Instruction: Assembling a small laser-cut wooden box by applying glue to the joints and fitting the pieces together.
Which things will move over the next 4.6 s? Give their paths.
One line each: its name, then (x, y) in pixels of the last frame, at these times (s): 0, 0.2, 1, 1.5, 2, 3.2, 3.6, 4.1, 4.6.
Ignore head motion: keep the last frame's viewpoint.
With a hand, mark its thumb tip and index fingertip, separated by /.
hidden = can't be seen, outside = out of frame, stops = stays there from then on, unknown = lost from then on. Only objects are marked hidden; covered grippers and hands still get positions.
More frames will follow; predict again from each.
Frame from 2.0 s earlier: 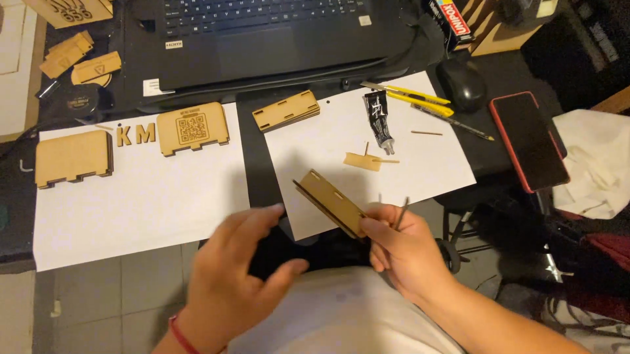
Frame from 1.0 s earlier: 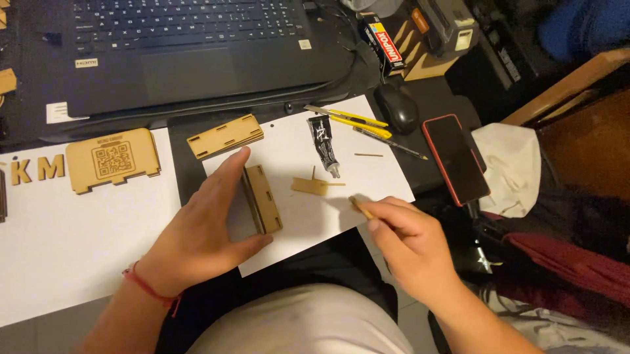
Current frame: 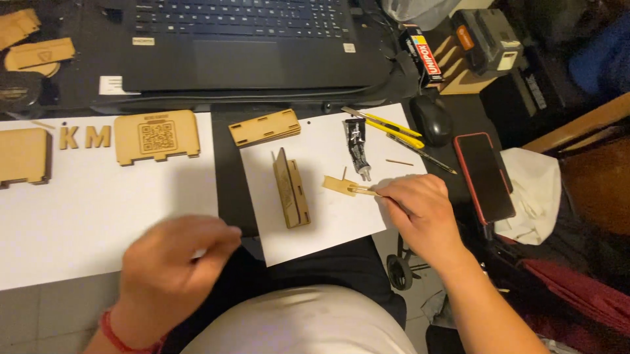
left hand: (232, 237)/(234, 235) (246, 274)/(256, 271) (297, 339)/(309, 325) (249, 303)/(250, 298) (251, 219)/(306, 196) (253, 208)/(296, 187) (284, 199)/(291, 151) (291, 201)/(288, 145) (297, 216)/(289, 152)

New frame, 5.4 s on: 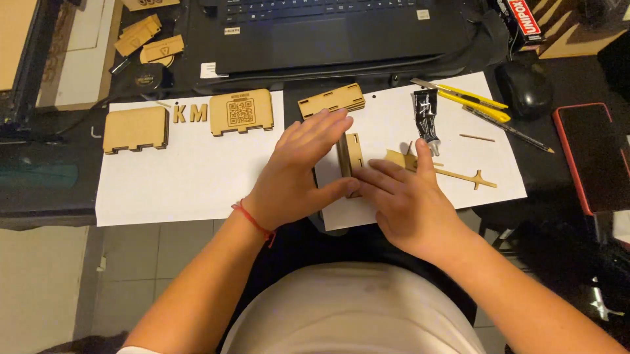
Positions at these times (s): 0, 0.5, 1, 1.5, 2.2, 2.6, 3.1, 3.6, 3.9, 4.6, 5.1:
L-shaped wooden panel and base assembly: (350, 164) (350, 161) (348, 162) (348, 162) (345, 161) (315, 132) (354, 142) (345, 146) stops
black glue tube: (425, 118) (425, 118) (425, 118) (425, 118) (425, 118) (425, 118) (425, 118) (425, 118) (425, 118) (415, 124) (413, 124)
left hand: (357, 183)/(350, 123) (254, 115)/(257, 97) (175, 128)/(170, 136) (175, 135)/(147, 114) (326, 159)/(337, 102) (288, 124)/(303, 73) (333, 129)/(333, 137) (328, 127)/(344, 115) (293, 169)/(302, 162) (382, 234)/(378, 187) (397, 236)/(384, 173)
right hand: (386, 204)/(353, 185) (391, 211)/(359, 185) (433, 244)/(414, 225) (421, 259)/(402, 242) (391, 229)/(386, 209) (395, 222)/(387, 207) (407, 240)/(395, 232) (502, 193)/(494, 181) (449, 135)/(434, 122) (418, 135)/(415, 127) (426, 151)/(406, 136)

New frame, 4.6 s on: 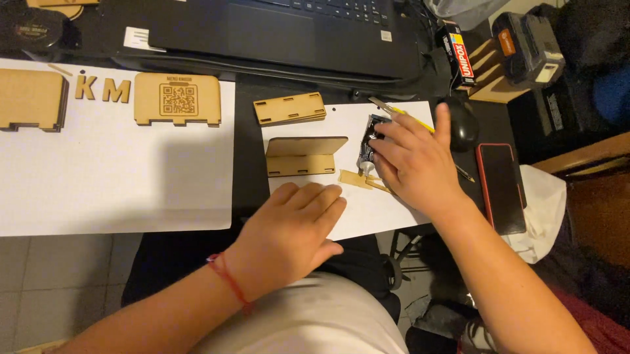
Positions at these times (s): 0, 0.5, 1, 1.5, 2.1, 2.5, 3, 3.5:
black glue tube: (372, 143) (372, 143) (372, 143) (373, 144) (382, 141) (382, 141) (382, 141) (391, 137)
short thin wooden stick: (418, 162) (418, 162) (418, 162) (418, 162) (418, 162) (418, 162) (383, 182) (379, 181)
left hand: (336, 253)/(339, 206) (349, 255)/(343, 190) (348, 254)/(344, 192) (343, 260)/(337, 199) (347, 241)/(341, 194) (308, 227)/(306, 199) (349, 147)/(351, 174) (353, 138)/(354, 164)
right hand: (375, 154)/(372, 146) (381, 172)/(365, 155) (385, 168)/(364, 156) (389, 168)/(365, 153) (434, 159)/(415, 144) (429, 167)/(422, 160) (395, 189)/(392, 184) (384, 184)/(386, 182)

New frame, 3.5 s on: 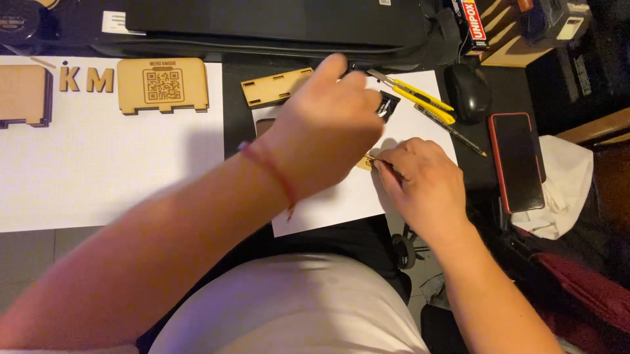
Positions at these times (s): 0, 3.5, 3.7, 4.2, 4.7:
short thin wooden stick: (378, 160) hidden hidden outside outside
tabbed wooden panel engraved 656: (16, 93) (25, 147) (212, 251) (326, 339) outside
left hand: (342, 115)/(345, 142) (67, 189)/(27, 87) (177, 261)/(213, 192) (317, 311)/(339, 329) outside/(318, 314)
right hand: (382, 164)/(384, 161) (455, 197)/(452, 207) (439, 318)/(427, 297) outside outside

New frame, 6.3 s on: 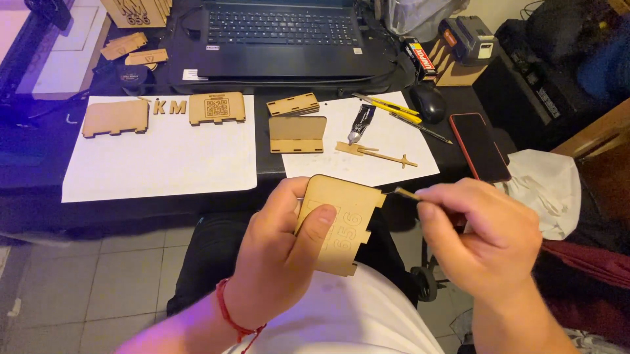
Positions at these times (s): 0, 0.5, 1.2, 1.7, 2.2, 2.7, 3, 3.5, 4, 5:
short thin wooden stick: (408, 195) (419, 189) (479, 127) (406, 175) (425, 183) (371, 230) (369, 224) (368, 225) (366, 226) (371, 217)
tabbed wooden panel engraved 656: (338, 224) (337, 219) (333, 210) (334, 207) (332, 209) (332, 206) stops
left hand: (322, 210)/(324, 196) (321, 201)/(327, 191) (321, 192)/(327, 185) (322, 189)/(328, 182) (320, 192)/(323, 182) (319, 188)/(322, 180) (321, 190)/(323, 185) (322, 190)/(325, 183) stops
right hand: (425, 201)/(421, 202) (434, 197)/(432, 194) (486, 153)/(480, 150) (419, 187)/(417, 181) (434, 184)/(432, 177) (391, 233)/(384, 230) (385, 230)/(378, 226) (386, 228)/(381, 224) (385, 229)/(380, 223) (388, 223)/(384, 220)

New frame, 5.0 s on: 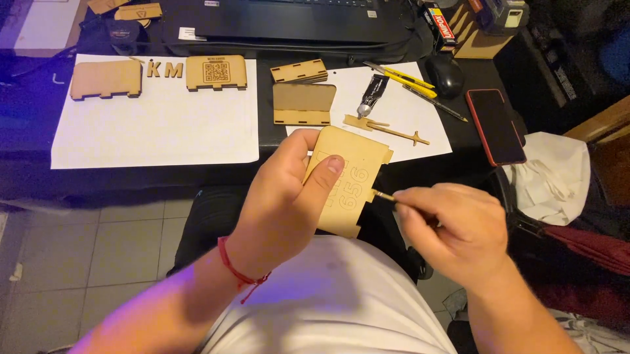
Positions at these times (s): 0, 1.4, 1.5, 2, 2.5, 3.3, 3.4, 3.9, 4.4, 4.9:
black glue tube: (372, 94) (372, 94) (372, 94) (372, 94) (372, 94) (372, 94) (372, 94) (372, 94) (372, 103) (371, 107)
short thin wooden stick: (385, 196) (393, 192) (389, 196) (384, 198) (377, 202) (393, 174) (405, 137) (371, 120) (369, 135) (370, 142)
tabbed wooden panel engraved 656: (345, 180) (345, 179) (347, 180) (346, 180) (347, 178) (332, 141) (302, 98) (401, 53) (394, 80) (392, 79)
left hand: (335, 160)/(340, 156) (335, 157)/(343, 149) (336, 157)/(343, 150) (335, 160)/(342, 148) (336, 157)/(344, 146) (325, 117)/(327, 110) (291, 79)/(295, 78) (389, 29)/(384, 44) (380, 92)/(384, 69) (373, 97)/(384, 67)
right hand: (403, 203)/(399, 200) (409, 199)/(405, 196) (407, 203)/(401, 199) (401, 204)/(394, 200) (396, 205)/(391, 201) (410, 184)/(402, 178) (417, 147)/(413, 145) (383, 124)/(379, 126) (379, 139)/(376, 138) (381, 144)/(377, 148)

